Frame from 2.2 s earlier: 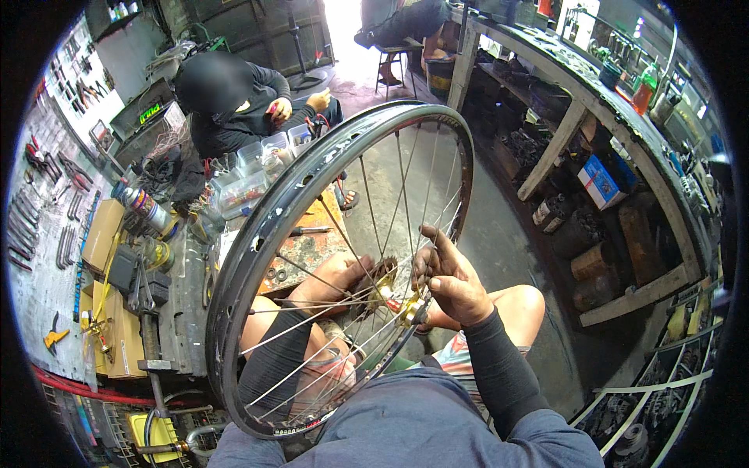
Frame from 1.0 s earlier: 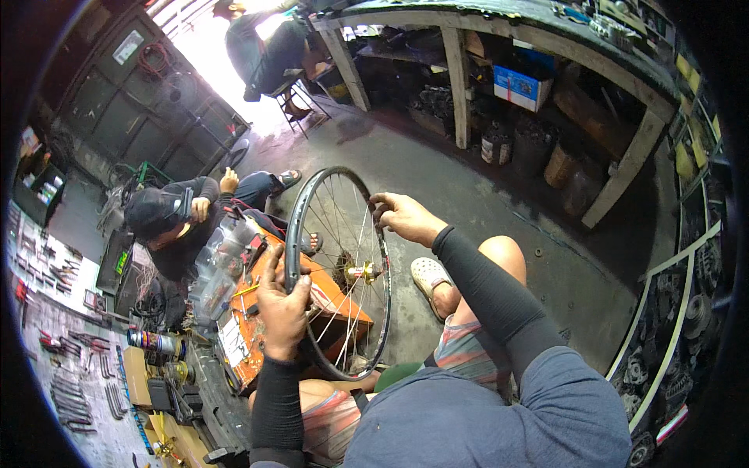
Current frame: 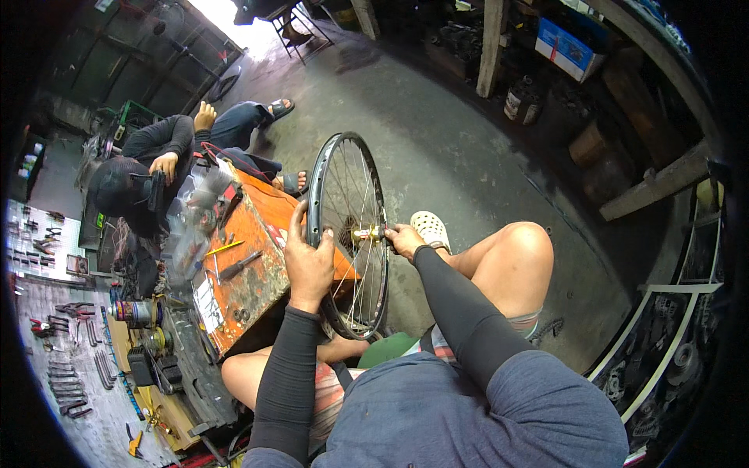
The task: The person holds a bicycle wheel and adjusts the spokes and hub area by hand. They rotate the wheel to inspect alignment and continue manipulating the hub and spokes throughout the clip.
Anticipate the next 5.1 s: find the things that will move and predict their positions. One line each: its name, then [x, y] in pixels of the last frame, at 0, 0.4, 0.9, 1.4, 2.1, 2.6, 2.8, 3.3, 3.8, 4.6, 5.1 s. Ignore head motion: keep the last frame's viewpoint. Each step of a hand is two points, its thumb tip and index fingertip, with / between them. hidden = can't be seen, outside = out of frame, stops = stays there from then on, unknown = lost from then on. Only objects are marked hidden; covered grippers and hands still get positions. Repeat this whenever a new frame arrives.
black bicycle wheel with gold hub: [360, 235] [360, 235] [358, 235] [358, 238] [359, 233] [348, 215] [355, 204] [357, 182] [362, 173] stops
left hand: [326, 231]/[306, 203] [328, 232]/[307, 202] [325, 231]/[306, 201] [328, 237]/[309, 207] [335, 225]/[316, 197] [335, 157]/[310, 150] [310, 193]/[292, 168] [260, 241]/[254, 224] [258, 241]/[253, 227] [255, 245]/[251, 232] [256, 245]/[252, 233]
right hand: [383, 229]/[384, 235] [384, 229]/[383, 240] [383, 231]/[387, 240] [393, 237]/[389, 245] [383, 203]/[386, 198] [369, 243]/[374, 201] [388, 188]/[383, 154] [393, 129]/[382, 103] [396, 115]/[392, 93] [406, 114]/[393, 90] [402, 116]/[391, 92]

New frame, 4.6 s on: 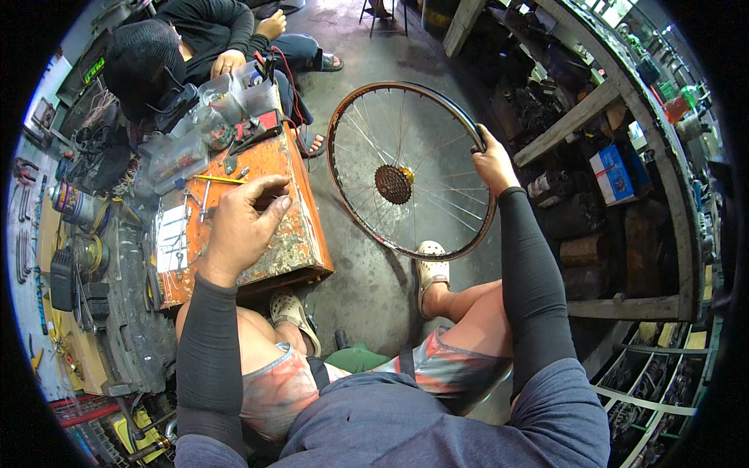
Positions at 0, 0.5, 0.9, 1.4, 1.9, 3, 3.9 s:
black bicycle wheel with gold hub: [405, 175] [406, 176] [405, 176] [406, 176] [406, 175] [407, 176] [392, 192]
right hand: [477, 151]/[477, 124] [474, 151]/[475, 124] [471, 150]/[473, 123] [472, 149]/[474, 122] [473, 150]/[473, 123] [475, 152]/[479, 123] [412, 176]/[433, 144]

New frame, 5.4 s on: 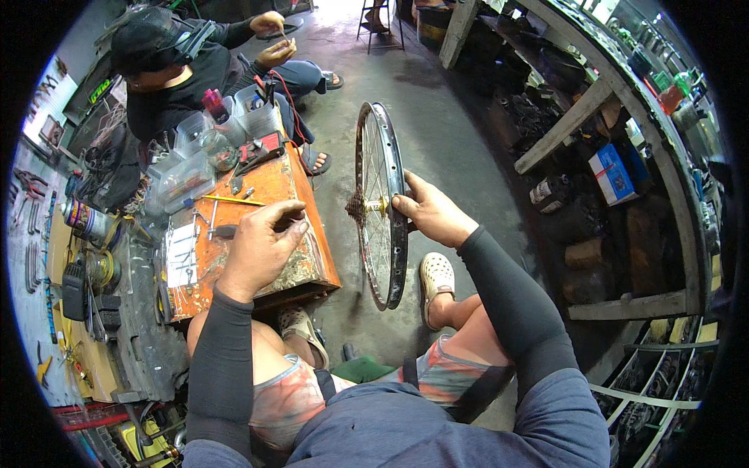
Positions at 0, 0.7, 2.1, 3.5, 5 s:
black bicycle wheel with gold hub: [378, 206] [357, 211] [367, 213] stops
left hand: [302, 226]/[301, 207] [328, 229]/[320, 202] [336, 237]/[324, 196] [337, 239]/[324, 196] [340, 239]/[330, 199]
right hand: [392, 196]/[389, 174] [368, 357]/[354, 330] [365, 338]/[354, 308] stops

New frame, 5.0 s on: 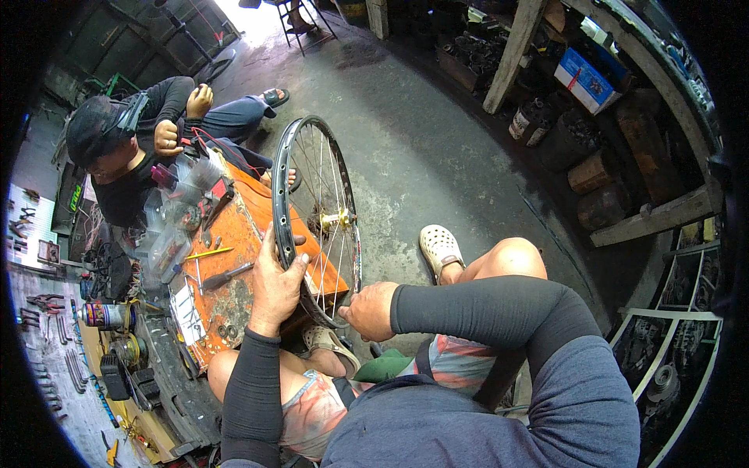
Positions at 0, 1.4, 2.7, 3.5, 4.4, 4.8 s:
black bicycle wheel with gold hub: [326, 220] [336, 229] [348, 225] stops
left hand: [305, 256]/[284, 222] [367, 285]/[332, 236] [364, 291]/[351, 255] [370, 290]/[352, 261] stops
right hand: [368, 339]/[352, 314] [352, 178]/[375, 164] [332, 222]/[353, 205] stops

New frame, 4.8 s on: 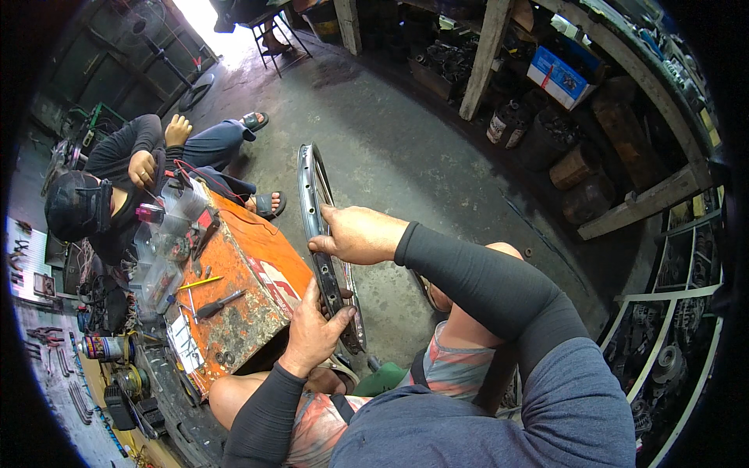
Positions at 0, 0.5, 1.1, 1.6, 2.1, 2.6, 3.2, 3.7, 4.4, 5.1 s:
black bicycle wheel with gold hub: [330, 248] [327, 250] [345, 246] [338, 258] [339, 257] [332, 264] [338, 260] [335, 263] [338, 261] [340, 258]
left hand: [358, 307]/[338, 279] [359, 309]/[332, 268] [323, 240]/[321, 239] [310, 248]/[326, 261] [312, 246]/[329, 246] [314, 255]/[327, 255] [316, 247]/[332, 246] stops
right hand: [314, 246]/[331, 225] [322, 246]/[338, 226] [343, 242]/[350, 231] [337, 270]/[335, 254] [337, 272]/[335, 258] [334, 286]/[332, 268] [343, 283]/[344, 268] [339, 289]/[336, 270] [345, 289]/[343, 272] [346, 284]/[343, 267]

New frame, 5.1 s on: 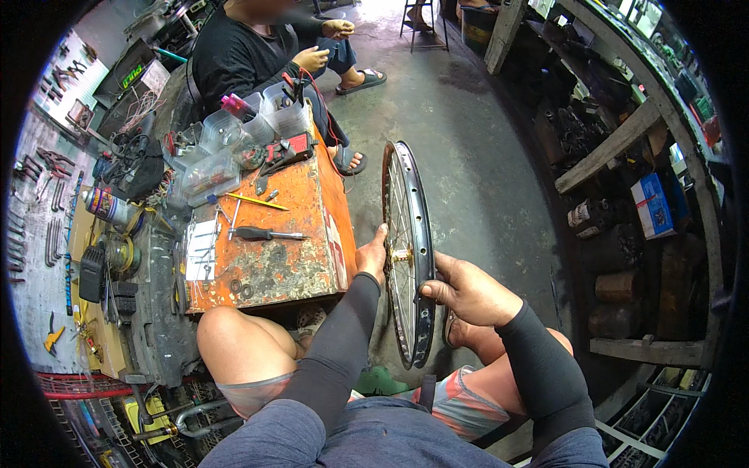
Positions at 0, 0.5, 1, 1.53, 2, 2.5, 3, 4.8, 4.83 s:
black bicycle wheel with gold hub: [405, 254] [408, 251] [410, 254] [402, 252] [399, 256] [400, 256] [397, 255] [428, 242] [427, 242]
left hand: [382, 225]/[393, 235] [386, 240]/[380, 233] [382, 229]/[387, 248] [376, 238]/[375, 239] [368, 231]/[394, 247] [370, 231]/[391, 246] [366, 232]/[378, 244] [402, 243]/[384, 229] [403, 245]/[384, 229]
right hand: [418, 288]/[419, 269] [429, 275]/[427, 261] [429, 286]/[430, 270] [430, 279]/[425, 263] [421, 290]/[416, 267] [426, 290]/[419, 264] [424, 288]/[416, 262] [474, 218]/[466, 221] [472, 217]/[465, 221]

